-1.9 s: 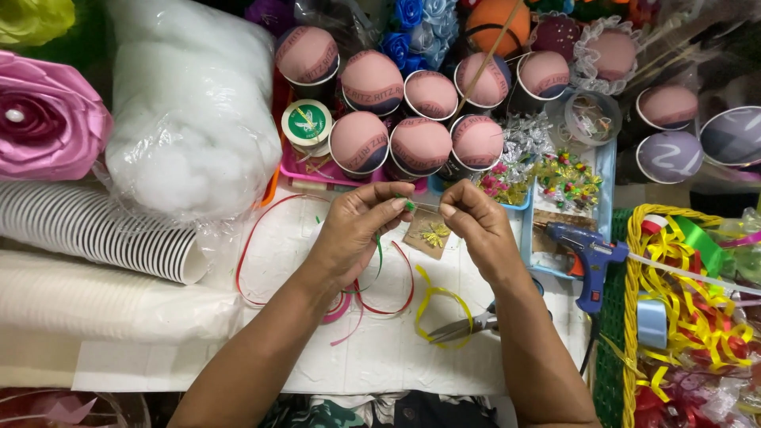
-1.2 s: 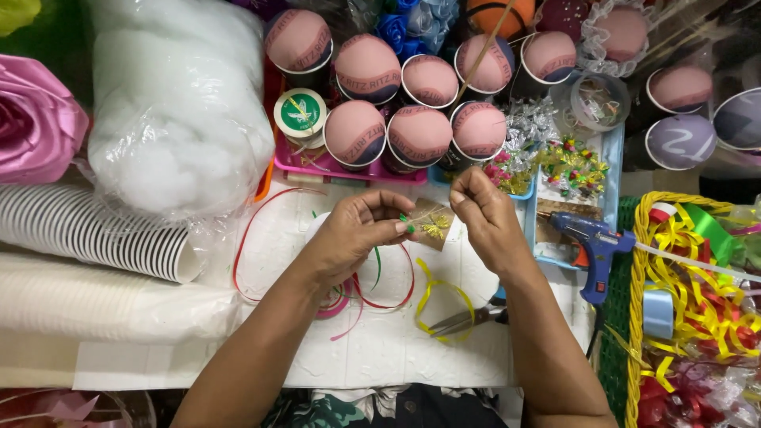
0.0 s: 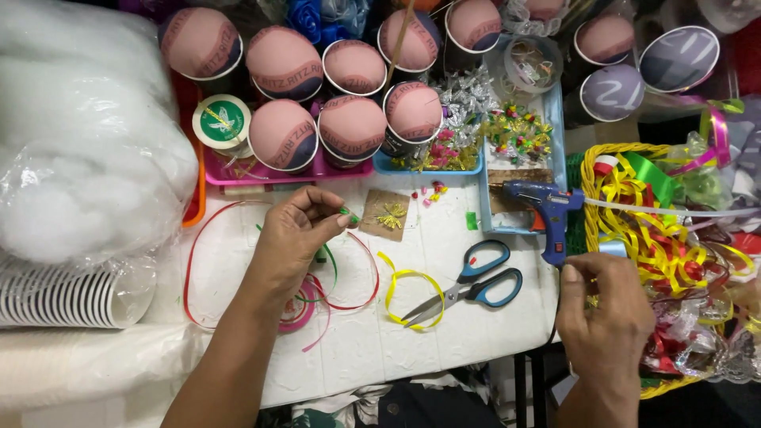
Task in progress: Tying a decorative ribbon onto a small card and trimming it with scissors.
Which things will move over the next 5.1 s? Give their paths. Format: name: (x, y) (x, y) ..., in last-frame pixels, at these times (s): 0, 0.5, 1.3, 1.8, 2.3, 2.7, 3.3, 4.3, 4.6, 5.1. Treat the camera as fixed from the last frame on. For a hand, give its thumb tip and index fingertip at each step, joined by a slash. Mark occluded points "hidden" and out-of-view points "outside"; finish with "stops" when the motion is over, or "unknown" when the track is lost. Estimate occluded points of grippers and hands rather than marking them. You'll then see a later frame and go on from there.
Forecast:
blue-handled scissors: (460, 291) (460, 291) (458, 280) (453, 276) (423, 278) (435, 283) (454, 238) (476, 256) (448, 276) (432, 296)
thin green ribbon: (346, 219) (345, 219) (397, 273) (365, 238) (382, 246) (351, 238) (400, 251) (288, 229) (322, 230) (361, 247)
thin yellow ribbon loop: (413, 296) (413, 296) (408, 291) (402, 264) (400, 275) (406, 260) (446, 226) (290, 199) stops
left hand: (349, 220)/(339, 205) (348, 220)/(338, 205) (394, 272)/(402, 263) (366, 238)/(363, 227) (382, 245)/(381, 236) (350, 235)/(346, 224) (399, 253)/(396, 243) (290, 231)/(291, 214) (324, 231)/(319, 210) (363, 250)/(359, 221)
right hand: (572, 268)/(573, 264) (508, 296)/(493, 265) (503, 292)/(497, 276) (488, 303)/(500, 256) (450, 302)/(469, 259) (458, 311)/(472, 268) (471, 274)/(498, 233) (493, 289)/(505, 255) (450, 307)/(456, 294) (455, 319)/(432, 327)

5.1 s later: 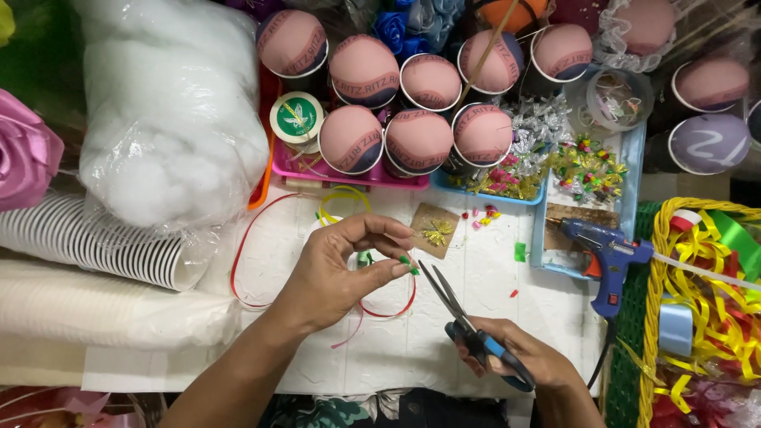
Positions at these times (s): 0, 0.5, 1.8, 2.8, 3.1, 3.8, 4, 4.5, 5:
blue-handled scissors: (465, 325) (459, 317) (459, 310) (466, 294) (456, 289) (452, 294) (456, 295) (455, 294) (454, 289)
thin green ribbon: (404, 264) (410, 275) (404, 268) (367, 248) (423, 250) (429, 232) (423, 219) (431, 214) (424, 211)
left hand: (406, 268)/(407, 238) (410, 280)/(414, 228) (405, 272)/(411, 222) (363, 251)/(371, 244) (423, 252)/(423, 241) (427, 229)/(440, 219) (428, 223)/(440, 211) (425, 215)/(442, 202) (427, 210)/(431, 209)
right hand: (486, 355)/(459, 355) (484, 353)/(457, 344) (469, 343)/(467, 338) (486, 325)/(494, 299) (477, 318)/(491, 297) (469, 321)/(481, 305) (468, 321)/(484, 300) (467, 323)/(484, 302) (477, 321)/(490, 303)

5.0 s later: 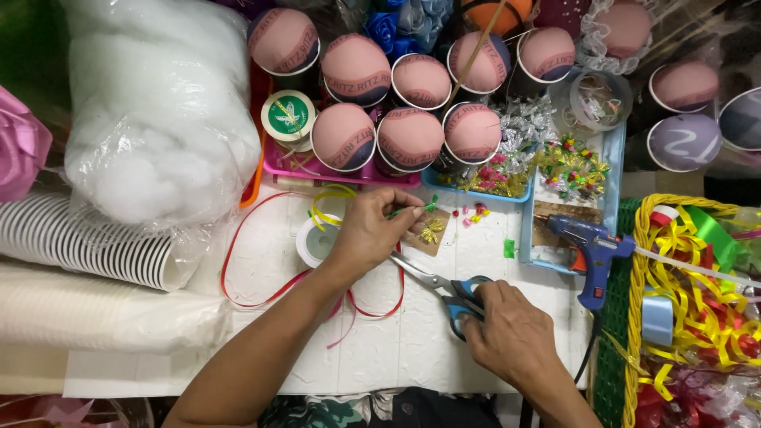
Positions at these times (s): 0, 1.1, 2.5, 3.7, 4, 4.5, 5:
blue-handled scissors: (445, 287) (467, 295) (460, 287) (460, 292) (461, 294) (475, 289) (452, 289)
thin green ribbon: (415, 209) (433, 214) (442, 219) (448, 220) (449, 223) (440, 217) (395, 202)
left hand: (418, 208)/(421, 207) (430, 217)/(430, 210) (440, 223)/(442, 215) (449, 228)/(451, 219) (452, 230)/(453, 220) (437, 222)/(445, 210) (387, 208)/(389, 181)
right hand: (467, 317)/(480, 300) (468, 327)/(474, 327) (457, 317)/(455, 315) (453, 321)/(451, 321) (455, 324)/(452, 326) (466, 321)/(459, 313) (469, 324)/(479, 303)

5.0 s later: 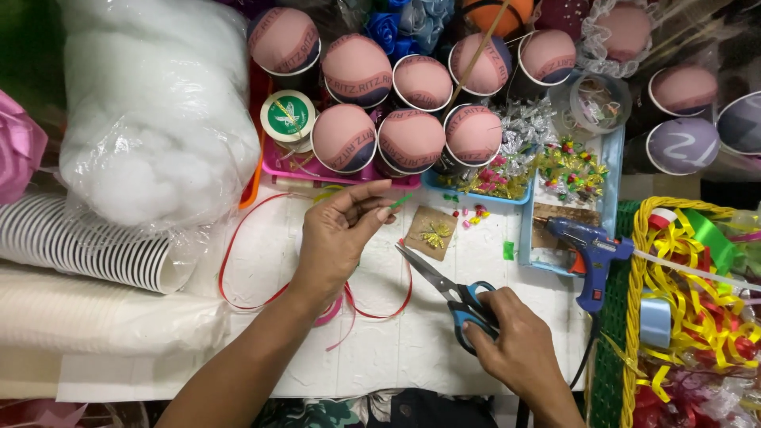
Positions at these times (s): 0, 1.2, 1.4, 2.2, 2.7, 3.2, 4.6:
thin green ribbon: (396, 206) (428, 235) (426, 234) (423, 230) (427, 228) (442, 215) (443, 210)
left hand: (388, 211)/(389, 184) (423, 241)/(423, 207) (421, 240)/(420, 204) (410, 240)/(409, 196) (408, 236)/(413, 202) (431, 245)/(441, 205) (435, 218)/(443, 213)
right hand: (469, 327)/(478, 306) (446, 229)/(440, 233) (436, 234)/(433, 238) (444, 228)/(432, 223) (445, 217)/(445, 222) (470, 186)/(469, 194) (450, 203)/(450, 203)

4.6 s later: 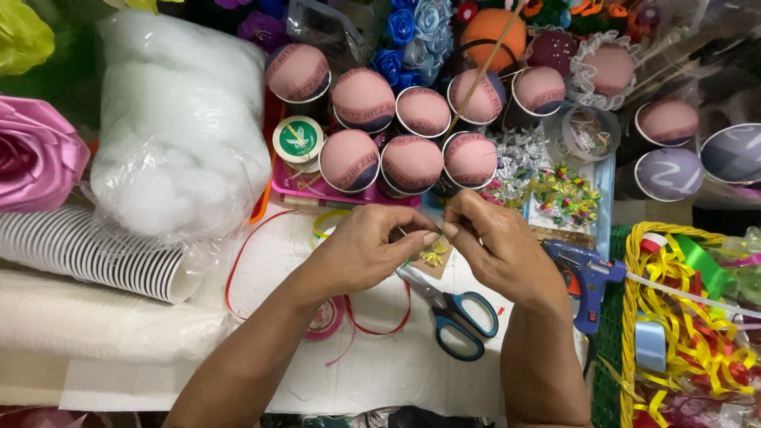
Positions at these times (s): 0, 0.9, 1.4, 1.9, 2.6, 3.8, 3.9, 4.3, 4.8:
thin green ribbon: (440, 229) (435, 222) (430, 219) (420, 213) (417, 200) (434, 219) (434, 219) (435, 214) (446, 233)
left hand: (432, 236)/(440, 232) (426, 233)/(434, 224) (422, 221)/(434, 222) (414, 211)/(429, 208) (414, 207)/(425, 192) (425, 225)/(436, 215) (424, 225)/(434, 216) (424, 218)/(436, 216) (442, 246)/(453, 231)
right hand: (447, 223)/(447, 223) (442, 209)/(443, 212) (435, 211)/(436, 218) (433, 215)/(425, 219) (435, 218)/(419, 202) (443, 207)/(447, 220) (442, 206)/(448, 216) (441, 216)/(440, 207) (454, 217)/(451, 226)

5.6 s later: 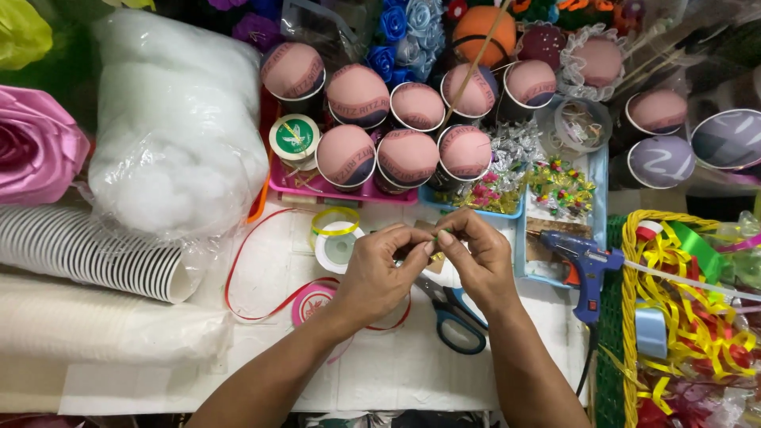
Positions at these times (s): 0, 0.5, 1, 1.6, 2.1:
thin green ribbon: (434, 239) (432, 241) (422, 239) (410, 230) (420, 246)
left hand: (430, 241)/(439, 242) (426, 246)/(432, 243) (418, 243)/(430, 241) (411, 234)/(423, 226) (416, 250)/(428, 244)
right hand: (445, 232)/(437, 234) (441, 231)/(436, 241) (430, 237)/(426, 237) (426, 236)/(410, 226) (426, 239)/(422, 238)

